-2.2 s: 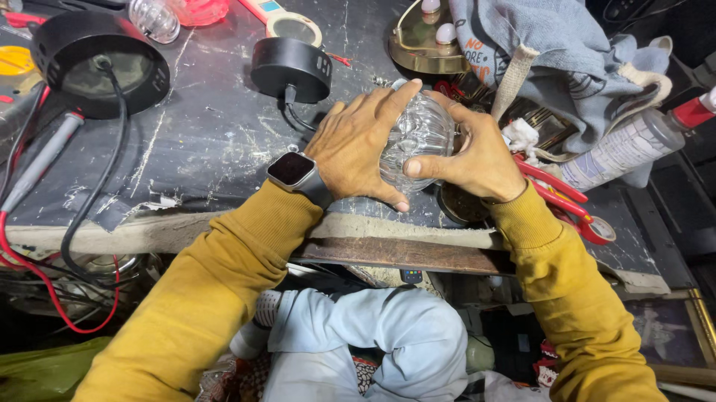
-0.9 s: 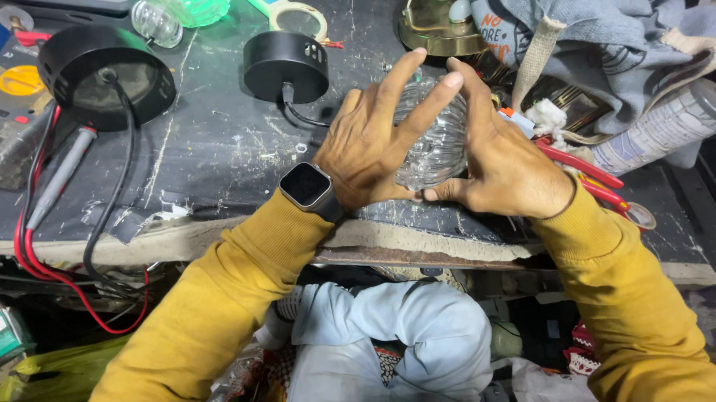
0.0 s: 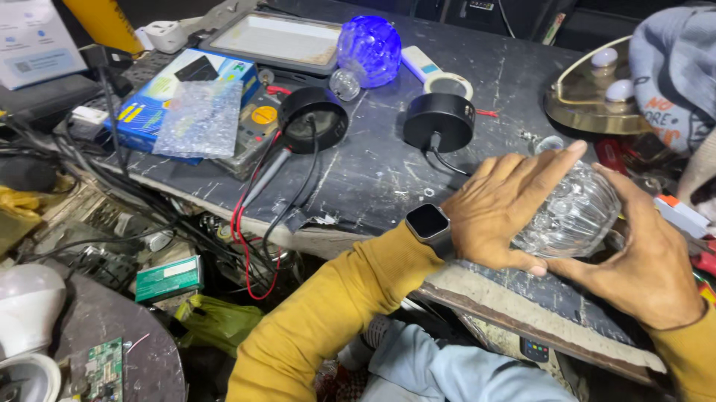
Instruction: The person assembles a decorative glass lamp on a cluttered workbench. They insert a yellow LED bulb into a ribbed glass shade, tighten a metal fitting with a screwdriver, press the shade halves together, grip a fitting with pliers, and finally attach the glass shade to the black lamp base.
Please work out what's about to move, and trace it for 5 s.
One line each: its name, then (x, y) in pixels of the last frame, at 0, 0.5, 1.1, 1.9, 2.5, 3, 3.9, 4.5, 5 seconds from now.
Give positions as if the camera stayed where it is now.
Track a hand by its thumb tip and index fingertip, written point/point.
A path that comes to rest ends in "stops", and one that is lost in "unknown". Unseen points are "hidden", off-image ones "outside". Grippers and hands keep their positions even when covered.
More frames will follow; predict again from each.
ribbed glass shade half with metal rod and ball neck: (539, 207) (534, 205) (527, 206) (524, 205) (510, 204) (516, 208) (558, 169) (557, 188) (557, 194)
ribbed glass shade half: (587, 212) (582, 210) (573, 209) (677, 205) (642, 232) (657, 209) (701, 204) (619, 202) (605, 206)
round black lamp base: (439, 121) (439, 121) (439, 121) (427, 137) (423, 142) (434, 135) (418, 60) (467, 136) (467, 136)
left hand: (548, 282)/(571, 142) (537, 276)/(569, 153) (529, 278)/(549, 157) (509, 271)/(544, 151) (497, 257)/(517, 160) (501, 254)/(542, 162) (512, 198)/(632, 147) (538, 241)/(605, 157) (524, 245)/(603, 166)
right hand: (545, 261)/(604, 167) (533, 265)/(609, 150) (534, 250)/(589, 171) (662, 245)/(692, 156) (601, 276)/(641, 183) (626, 238)/(665, 163) (652, 244)/outside (569, 244)/(635, 160) (573, 234)/(608, 166)

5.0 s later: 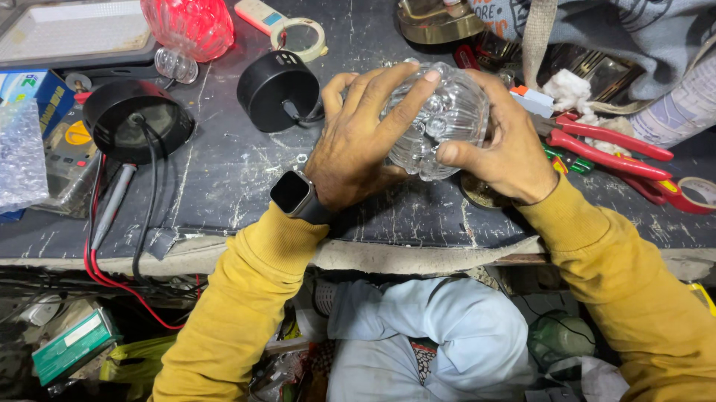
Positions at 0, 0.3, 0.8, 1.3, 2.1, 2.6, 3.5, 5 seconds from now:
ribbed glass shade half with metal rod and ball neck: (409, 121) (410, 119) (402, 119) (356, 106) (350, 97) (350, 100) (361, 113) (383, 129)
ribbed glass shade half: (459, 117) (452, 125) (445, 130) (418, 116) (424, 98) (416, 99) (421, 105) (424, 119)
left hand: (404, 179)/(432, 80) (410, 176)/(425, 78) (400, 185)/(410, 80) (391, 162)/(355, 56) (392, 167)/(350, 53) (391, 173)/(349, 56) (403, 178)/(361, 61) (426, 189)/(415, 67)
right hand: (437, 155)/(454, 76) (427, 175)/(457, 73) (425, 188)/(457, 82) (389, 196)/(443, 49) (390, 173)/(443, 39) (389, 164)/(427, 50) (393, 158)/(432, 52) (442, 157)/(411, 68)

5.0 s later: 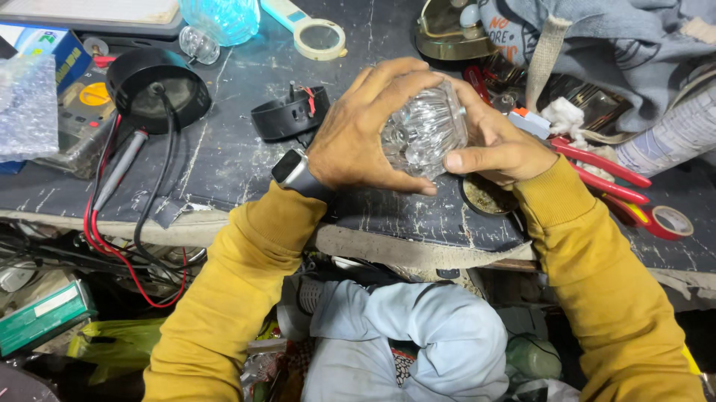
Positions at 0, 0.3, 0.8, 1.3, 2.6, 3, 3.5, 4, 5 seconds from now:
ribbed glass shade half with metal rod and ball neck: (398, 128) (389, 119) (397, 129) (397, 135) (375, 132) (386, 123) (364, 112) (359, 125) (364, 142)
ribbed glass shade half: (436, 125) (425, 120) (429, 137) (431, 136) (416, 133) (421, 133) (390, 138) (382, 155) (377, 178)
round black lamp base: (290, 115) (290, 115) (290, 115) (290, 115) (290, 115) (301, 74) (295, 64) (273, 64) (316, 86)
round tin of flux: (488, 194) (488, 194) (488, 194) (488, 194) hidden hidden hidden (506, 157) (511, 162)
left hand: (430, 190)/(437, 75) (417, 178)/(422, 79) (425, 186)/(425, 78) (416, 195)/(425, 82) (372, 155)/(317, 120) (449, 169)/(355, 106) (407, 169)/(332, 89) (376, 187)/(330, 103) (373, 208)/(354, 114)
right hand: (450, 161)/(426, 78) (425, 166)/(447, 89) (417, 182)/(454, 123) (422, 188)/(459, 131) (406, 177)/(453, 131) (414, 167)/(453, 142) (407, 183)/(436, 136) (490, 185)/(512, 132) (382, 211)/(374, 113)

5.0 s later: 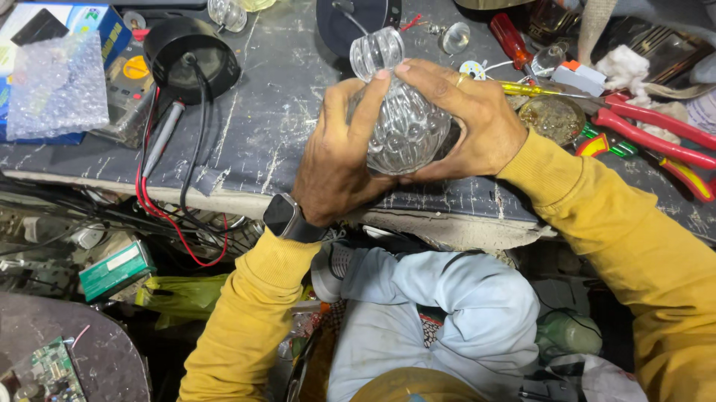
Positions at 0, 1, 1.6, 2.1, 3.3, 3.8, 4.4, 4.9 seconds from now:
ribbed glass shade half with metal rod and ball neck: (392, 103) (427, 90) (414, 113) (417, 110) (420, 113) (424, 109) (455, 80) (435, 52)
ribbed glass shade half: (405, 141) (441, 136) (426, 152) (432, 147) (430, 152) (429, 149) (459, 126) (444, 102)
round black lamp base: (356, 22) (356, 22) (356, 22) (356, 22) (356, 22) (356, 22) (356, 1) (353, 18)
left hand: (402, 173)/(380, 72) (458, 173)/(401, 62) (426, 176)/(399, 88) (424, 182)/(410, 85) (416, 184)/(414, 77) (404, 173)/(434, 79) (442, 158)/(444, 28) (439, 154)/(423, 13)
right hand: (411, 176)/(402, 70) (474, 176)/(447, 47) (443, 180)/(424, 77) (444, 182)/(423, 74) (445, 176)/(442, 76) (429, 161)/(451, 72) (434, 161)/(462, 44) (455, 158)/(462, 35)

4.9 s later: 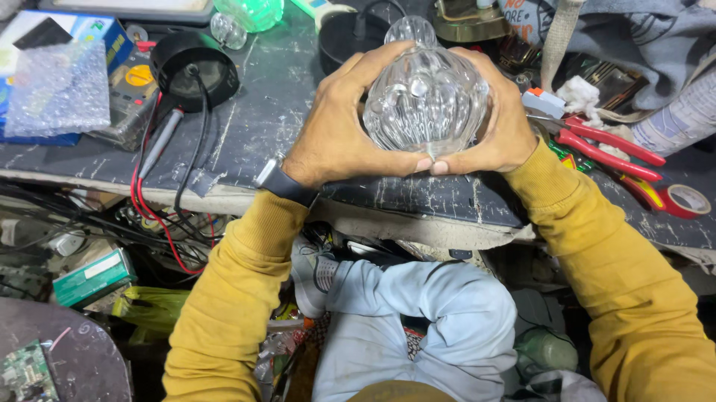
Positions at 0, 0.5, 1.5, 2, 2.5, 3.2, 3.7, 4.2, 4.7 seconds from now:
ribbed glass shade half with metal rod and ball neck: (421, 74) (397, 58) hidden hidden (340, 59) (346, 55) (304, 65) (306, 64) (311, 63)
ribbed glass shade half: (428, 117) (397, 108) hidden hidden (360, 90) (363, 91) (327, 98) stops
round black lamp base: (352, 40) hidden hidden hidden hidden (256, 38) stops
round LED disc with white wires: (451, 93) (451, 93) (451, 93) (451, 93) (451, 93) (465, 88) (503, 78) hidden hidden
small crystal knob with metal fitting: (438, 62) (438, 62) (438, 62) (438, 62) (438, 62) (438, 62) (438, 62) (425, 42) (411, 18)
left hand: (424, 162)/(411, 40) (387, 151)/(369, 54) (393, 149)/(362, 67) (387, 150)/(356, 82) (384, 118)/(308, 41) (375, 124)/(321, 30) (351, 130)/(279, 50) (352, 127)/(276, 48) (353, 119)/(279, 47)
right hand: (438, 168)/(443, 61) (409, 138)/(447, 34) unknown

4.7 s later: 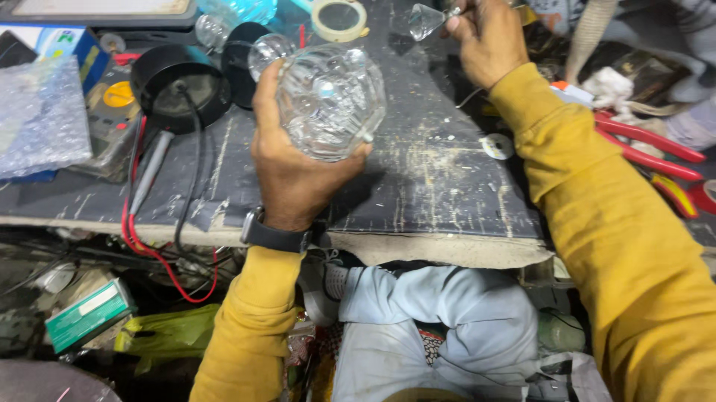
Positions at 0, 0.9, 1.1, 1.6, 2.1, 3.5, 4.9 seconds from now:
ribbed glass shade half with metal rod and ball neck: (315, 84) (314, 89) (319, 91) (311, 87) (248, 78) (283, 76) (285, 71)
ribbed glass shade half: (340, 117) (346, 117) (348, 119) (338, 117) (292, 107) (316, 104) (315, 102)
small crystal knob with metal fitting: (427, 20) (473, 52) (447, 122) (465, 121) stops
small metal nut: hidden hidden hidden hidden (344, 136) (349, 118) (352, 111)
left hand: (367, 144)/(277, 67) (362, 144)/(279, 63) (361, 145)/(281, 67) (357, 145)/(272, 73) (327, 151)/(218, 90) (346, 127)/(241, 60) (347, 126)/(242, 67)
right hand: (441, 9)/outside (459, 58)/(469, 38) (433, 99)/(434, 83) (451, 106)/(471, 80) (481, 116)/(494, 83) (356, 127)/(361, 118) (349, 120)/(360, 111)

